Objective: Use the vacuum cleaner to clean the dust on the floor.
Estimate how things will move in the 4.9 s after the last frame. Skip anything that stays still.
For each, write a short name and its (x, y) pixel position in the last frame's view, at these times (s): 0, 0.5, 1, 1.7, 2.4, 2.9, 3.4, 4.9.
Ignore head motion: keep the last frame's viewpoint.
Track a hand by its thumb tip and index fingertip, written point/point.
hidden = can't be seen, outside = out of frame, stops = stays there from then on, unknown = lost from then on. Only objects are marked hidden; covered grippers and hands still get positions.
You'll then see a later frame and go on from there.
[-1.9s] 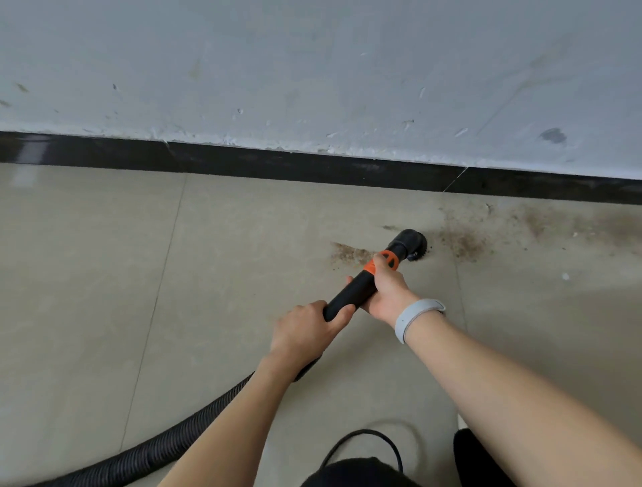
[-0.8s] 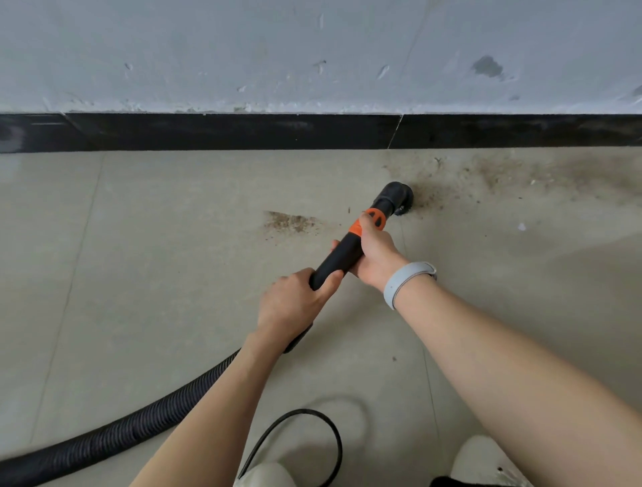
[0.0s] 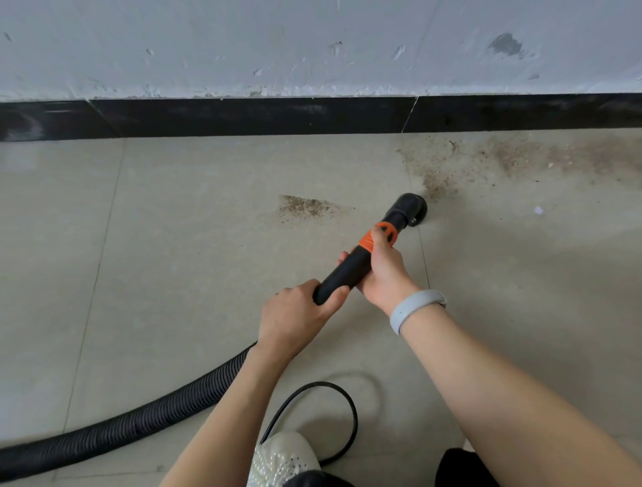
black vacuum wand with orange collar and hose: (361, 254) (202, 292) (181, 360) (215, 286) (281, 286) (297, 264) (222, 337) (386, 341)
left hand: (342, 284)/(316, 304) (196, 331)/(195, 360) (171, 413)/(169, 434) (205, 323)/(205, 355) (266, 319)/(258, 346) (281, 295)/(271, 318) (210, 379)/(203, 405) (361, 369)/(322, 359)
right hand: (367, 228)/(360, 243) (197, 258)/(206, 267) (174, 323)/(183, 333) (209, 255)/(221, 265) (284, 257)/(283, 265) (303, 236)/(300, 247) (226, 302)/(225, 313) (414, 318)/(406, 323)

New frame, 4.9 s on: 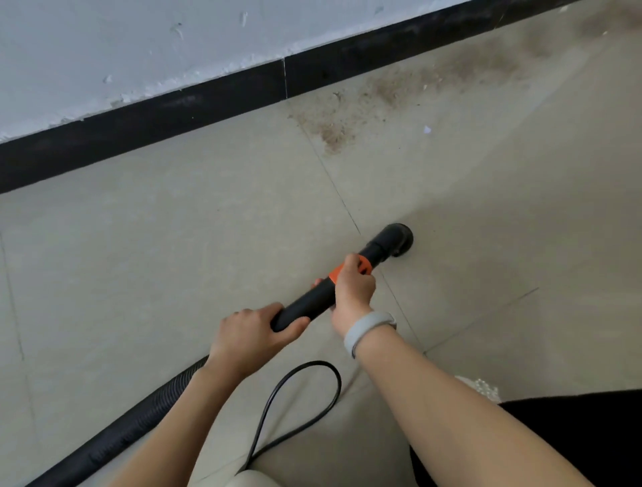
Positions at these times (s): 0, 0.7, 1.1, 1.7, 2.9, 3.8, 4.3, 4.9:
black vacuum wand with orange collar and hose: (326, 288) (379, 284) (357, 225) (358, 208) (211, 273) (309, 141) (350, 124) (402, 95)
left hand: (308, 320)/(276, 327) (359, 303)/(332, 313) (341, 250)/(316, 268) (346, 230)/(324, 252) (207, 308)/(196, 329) (310, 160)/(295, 176) (348, 139)/(327, 153) (400, 108)/(377, 122)
right hand: (344, 259)/(340, 266) (398, 257)/(391, 265) (368, 194)/(363, 208) (364, 177)/(359, 193) (197, 231)/(209, 244) (300, 111)/(299, 135) (347, 93)/(343, 114) (399, 66)/(394, 88)

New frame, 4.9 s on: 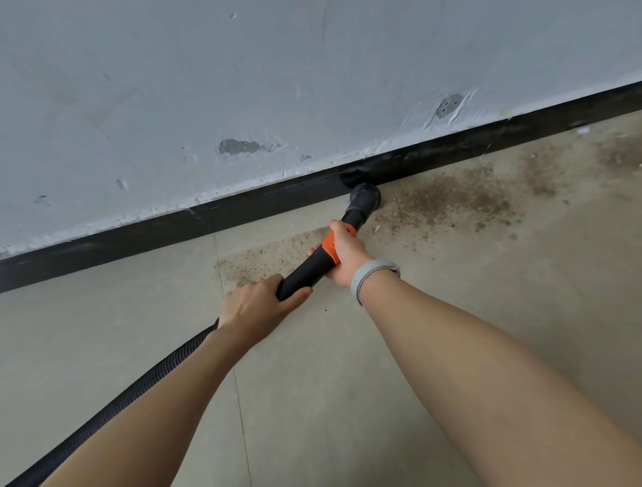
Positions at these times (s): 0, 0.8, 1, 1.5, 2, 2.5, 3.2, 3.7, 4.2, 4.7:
black vacuum wand with orange collar and hose: (322, 258) (257, 287) (210, 315) (114, 377) (163, 381) (181, 320) (145, 344) (76, 370) (107, 381) (155, 426)
left hand: (306, 285)/(280, 295) (235, 314)/(214, 332) (185, 342)/(167, 369) (97, 408)/(95, 451) (138, 414)/(131, 454) (166, 346)/(156, 378) (134, 374)/(116, 410) (63, 404)/(43, 441) (87, 416)/(57, 456) (124, 461)/outside
right hand: (322, 224)/(326, 238) (262, 251)/(268, 263) (215, 276)/(229, 285) (100, 338)/(119, 345) (159, 338)/(180, 345) (177, 288)/(185, 298) (135, 310)/(142, 322) (57, 327)/(83, 334) (106, 332)/(120, 343) (176, 374)/(185, 377)

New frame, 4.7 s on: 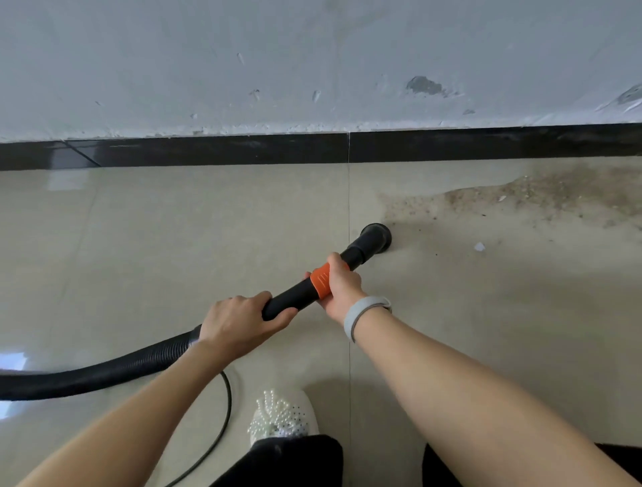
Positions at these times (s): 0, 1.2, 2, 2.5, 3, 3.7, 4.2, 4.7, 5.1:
black vacuum wand with orange collar and hose: (306, 290) (398, 303) (379, 294) (328, 296) (334, 289) (369, 262) (350, 286) (330, 261) (341, 261)
left hand: (292, 303)/(265, 313) (385, 318)/(355, 317) (364, 307)/(336, 307) (316, 312)/(285, 319) (325, 313)/(293, 323) (356, 277)/(327, 278) (338, 307)/(310, 304) (320, 277)/(297, 291) (332, 276)/(307, 292)
right hand: (323, 260)/(322, 266) (419, 273)/(416, 282) (400, 265)/(400, 271) (343, 264)/(344, 267) (346, 257)/(349, 261) (386, 232)/(386, 241) (375, 248)/(371, 257) (346, 223)/(347, 232) (353, 221)/(355, 231)

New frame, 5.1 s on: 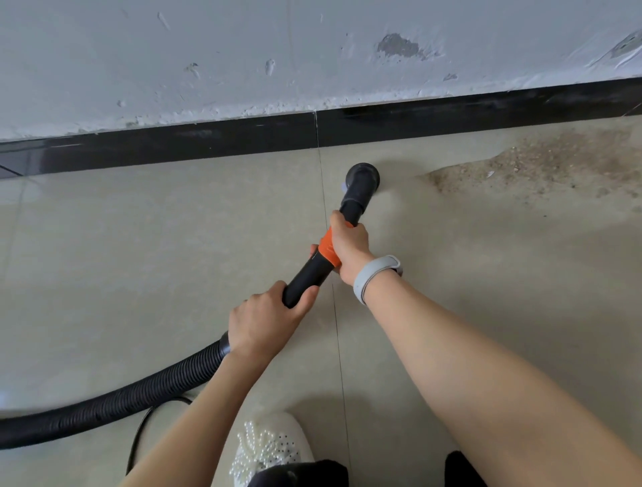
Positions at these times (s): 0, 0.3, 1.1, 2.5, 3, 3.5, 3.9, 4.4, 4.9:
black vacuum wand with orange collar and hose: (320, 264) (256, 312) (393, 255) (472, 280) (470, 271) (412, 295) (448, 277) (497, 245) (451, 258)
left hand: (311, 283)/(284, 305) (250, 333)/(229, 359) (380, 268)/(348, 271) (469, 297)/(439, 304) (467, 291)/(429, 301) (415, 320)/(380, 339) (458, 302)/(410, 316) (490, 263)/(458, 278) (456, 277)/(419, 298)
right hand: (330, 216)/(334, 225) (267, 257)/(275, 262) (420, 220)/(414, 231) (496, 243)/(482, 258) (483, 230)/(482, 237) (420, 243)/(414, 249) (457, 230)/(454, 237) (510, 206)/(506, 214) (465, 211)/(457, 220)

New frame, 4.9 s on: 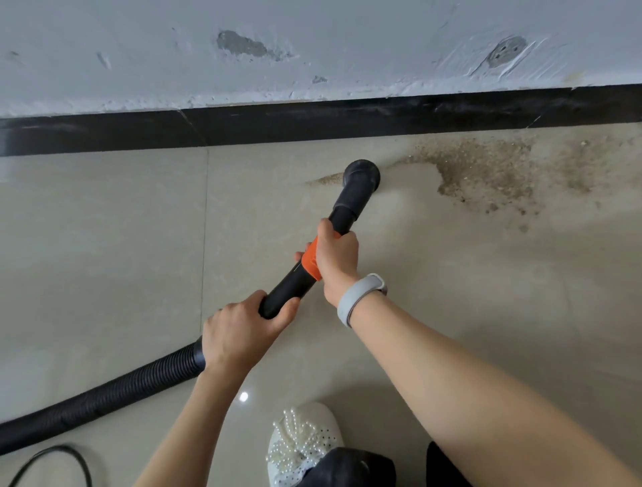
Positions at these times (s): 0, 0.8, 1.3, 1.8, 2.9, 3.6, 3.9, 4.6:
black vacuum wand with orange collar and hose: (302, 275) (275, 276) (346, 234) (317, 244) (407, 204) (523, 181) (516, 183) (452, 191)
left hand: (297, 297)/(262, 317) (268, 296)/(241, 319) (335, 251)/(304, 270) (308, 264)/(276, 284) (399, 219)/(364, 232) (519, 193)/(477, 201) (511, 197)/(464, 205) (449, 203)/(404, 214)
right hand: (323, 226)/(321, 234) (291, 227)/(294, 235) (368, 195)/(364, 205) (331, 200)/(331, 210) (429, 167)/(426, 178) (546, 150)/(538, 163) (538, 150)/(529, 162) (472, 156)/(465, 171)

